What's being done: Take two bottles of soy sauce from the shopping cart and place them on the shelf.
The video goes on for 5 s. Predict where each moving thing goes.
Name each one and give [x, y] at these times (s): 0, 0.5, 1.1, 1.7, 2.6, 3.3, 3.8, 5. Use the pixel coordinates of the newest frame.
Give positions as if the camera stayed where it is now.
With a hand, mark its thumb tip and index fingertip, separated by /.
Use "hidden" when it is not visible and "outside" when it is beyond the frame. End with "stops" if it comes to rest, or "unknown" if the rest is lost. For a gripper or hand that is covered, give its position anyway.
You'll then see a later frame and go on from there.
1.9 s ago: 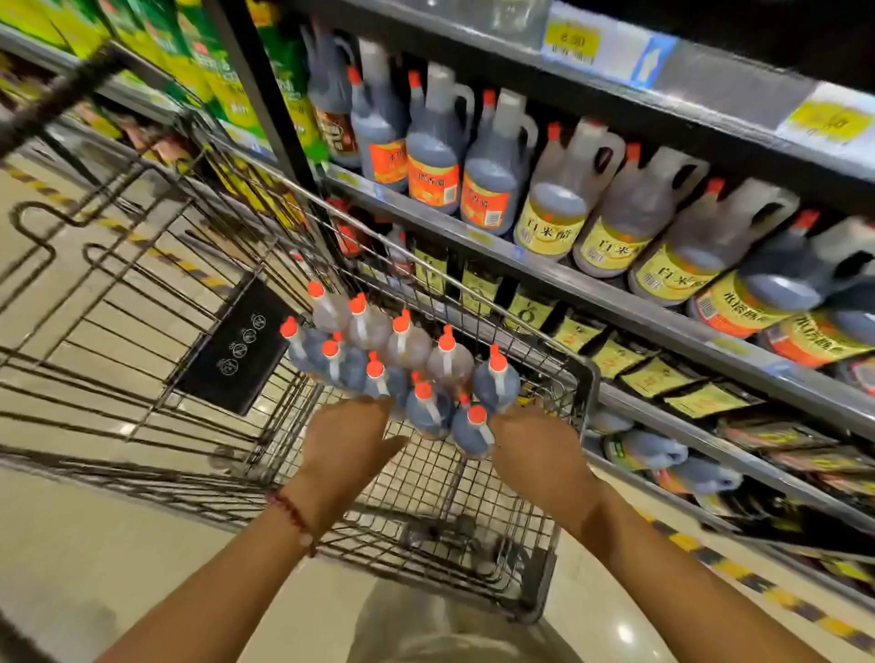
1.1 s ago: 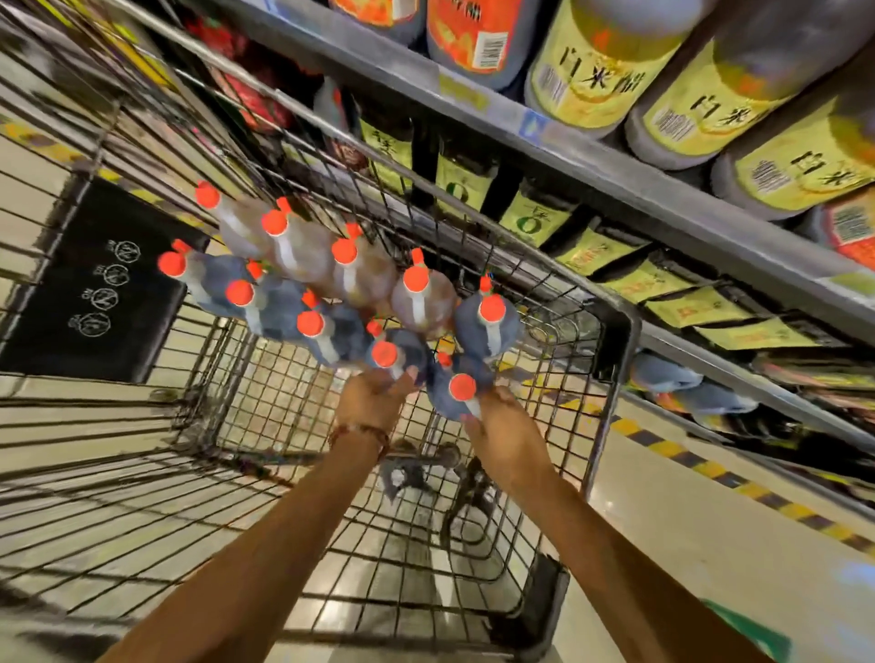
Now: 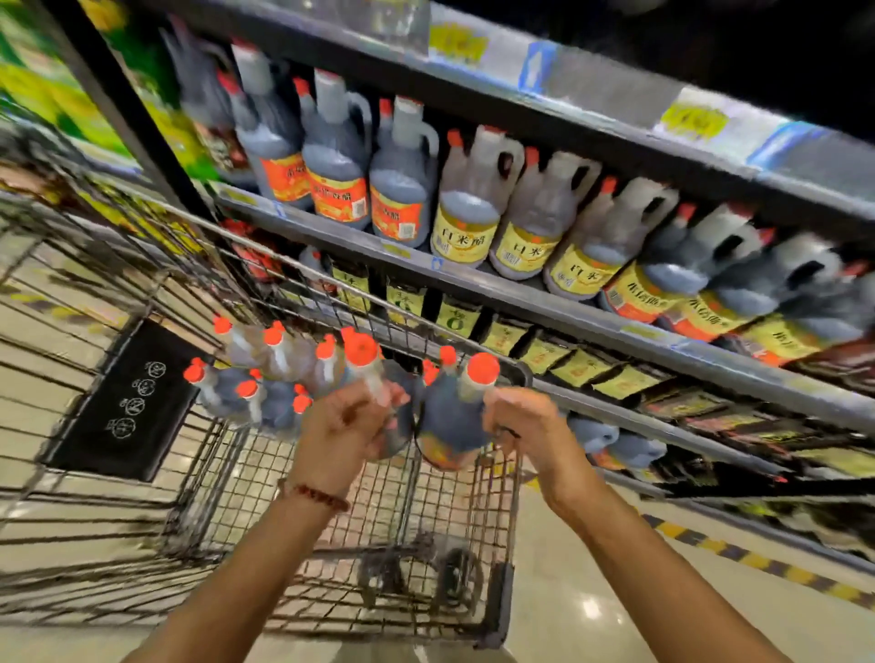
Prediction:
dark sauce jug with red cap: [380, 407] [530, 438] outside outside outside outside outside outside
dark sauce jug with red cap: [455, 417] [716, 441] outside hidden outside outside outside outside
left hand: [396, 398]/[411, 403] [551, 335]/[597, 365] unknown
right hand: [482, 401]/[492, 423] [799, 383]/[799, 466] unknown

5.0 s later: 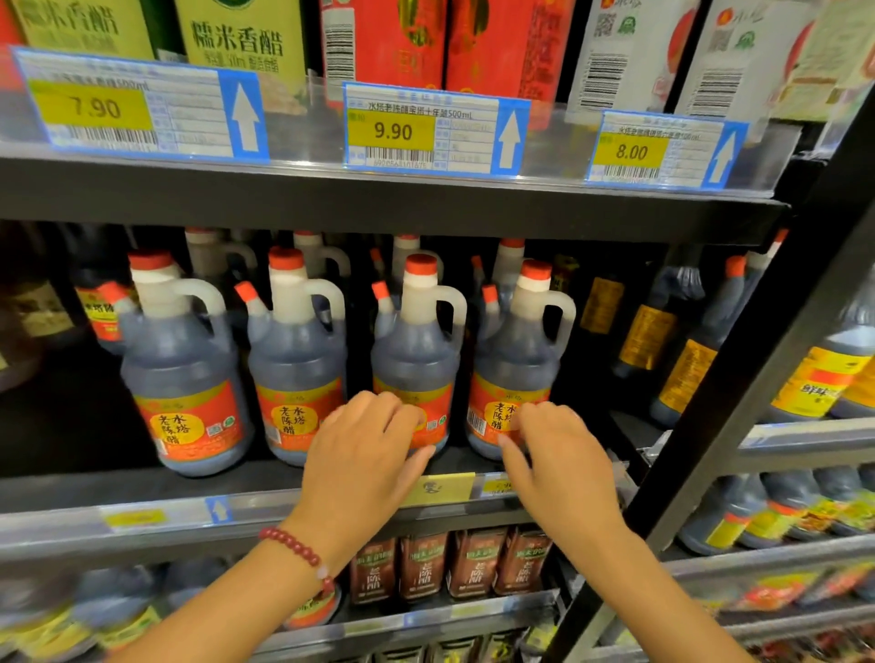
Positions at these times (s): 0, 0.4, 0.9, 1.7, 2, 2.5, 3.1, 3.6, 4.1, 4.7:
left hand: [423, 455]/[405, 433] [435, 479]/[434, 437] [311, 508]/[308, 481] outside unknown
right hand: [501, 438]/[521, 439] [506, 447]/[518, 446] [398, 521]/[405, 513] outside unknown

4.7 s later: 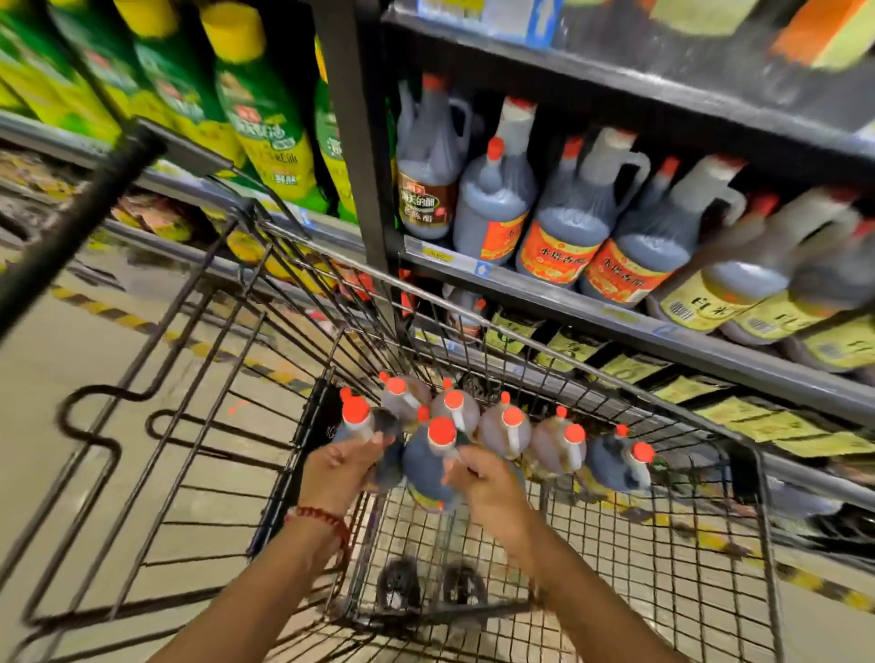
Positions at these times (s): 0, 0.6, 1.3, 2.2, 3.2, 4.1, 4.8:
dark sauce jug with red cap: [372, 444] [562, 460] hidden hidden outside outside outside
dark sauce jug with red cap: [436, 465] outside hidden hidden outside outside outside
left hand: [383, 446]/[382, 460] [764, 451]/[654, 419] unknown
right hand: [438, 456]/[441, 480] outside unknown

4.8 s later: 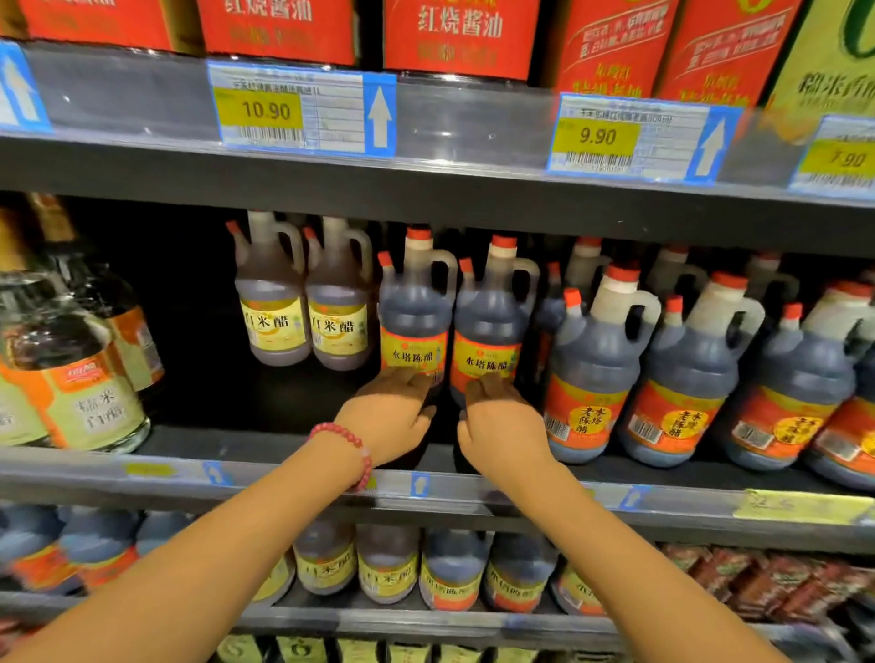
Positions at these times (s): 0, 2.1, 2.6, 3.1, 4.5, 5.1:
dark sauce jug with red cap: [489, 328] hidden hidden hidden [433, 368] hidden
dark sauce jug with red cap: hidden outside outside outside [122, 662] [356, 381]
dark sauce jug with red cap: outside outside outside outside [358, 559] [505, 376]
left hand: [425, 415]/[420, 394] outside outside outside [155, 476]/[160, 537] [381, 290]/[366, 328]
right hand: [466, 408]/[468, 400] outside outside outside [374, 481]/[393, 534] [581, 290]/[579, 348]

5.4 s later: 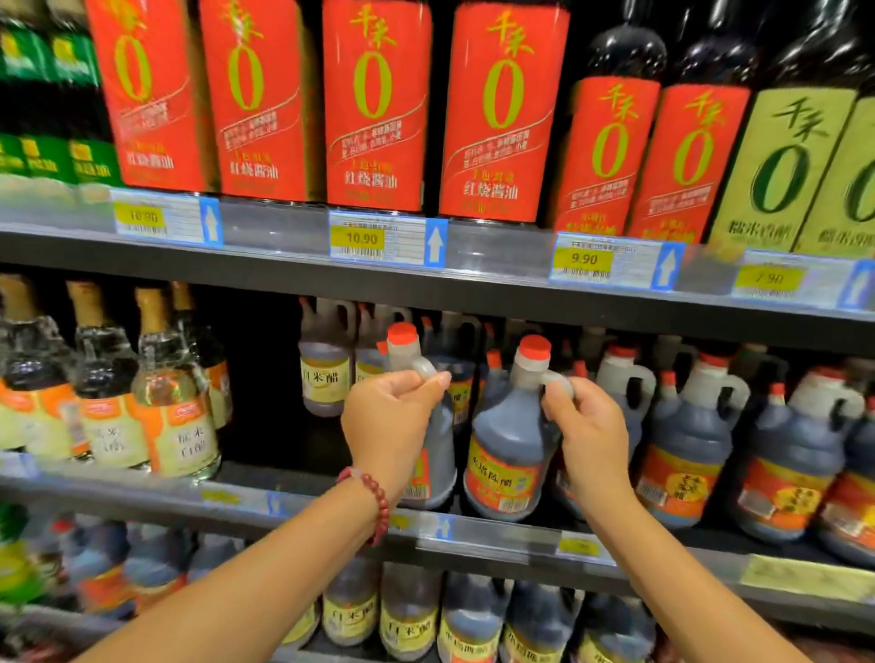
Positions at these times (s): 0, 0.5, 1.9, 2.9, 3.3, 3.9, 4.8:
dark sauce jug with red cap: [420, 435] [436, 437] [448, 409] stops
dark sauce jug with red cap: [511, 440] [518, 445] [521, 418] [528, 412] stops
left hand: [452, 368]/[418, 415] [483, 370]/[467, 395] [475, 483]/[459, 471] outside outside outside outside
right hand: [548, 372]/[557, 416] [558, 381]/[546, 384] [488, 563]/[497, 516] outside outside outside outside

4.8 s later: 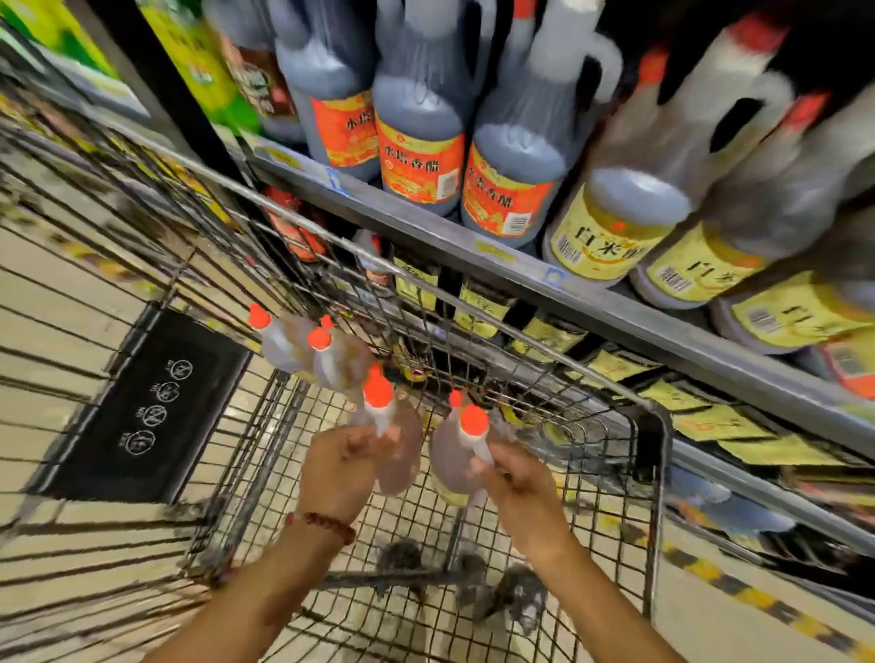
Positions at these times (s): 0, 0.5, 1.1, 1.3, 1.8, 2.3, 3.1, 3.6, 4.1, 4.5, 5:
pale vinegar jug with yellow label: [388, 437] [485, 427] hidden hidden hidden hidden outside outside hidden hidden hidden
pale vinegar jug with yellow label: [463, 452] [702, 482] hidden hidden hidden outside hidden hidden hidden hidden hidden
left hand: [395, 430]/[394, 460] [577, 327]/[611, 424] unknown
right hand: [471, 451]/[464, 463] outside/[860, 569] unknown

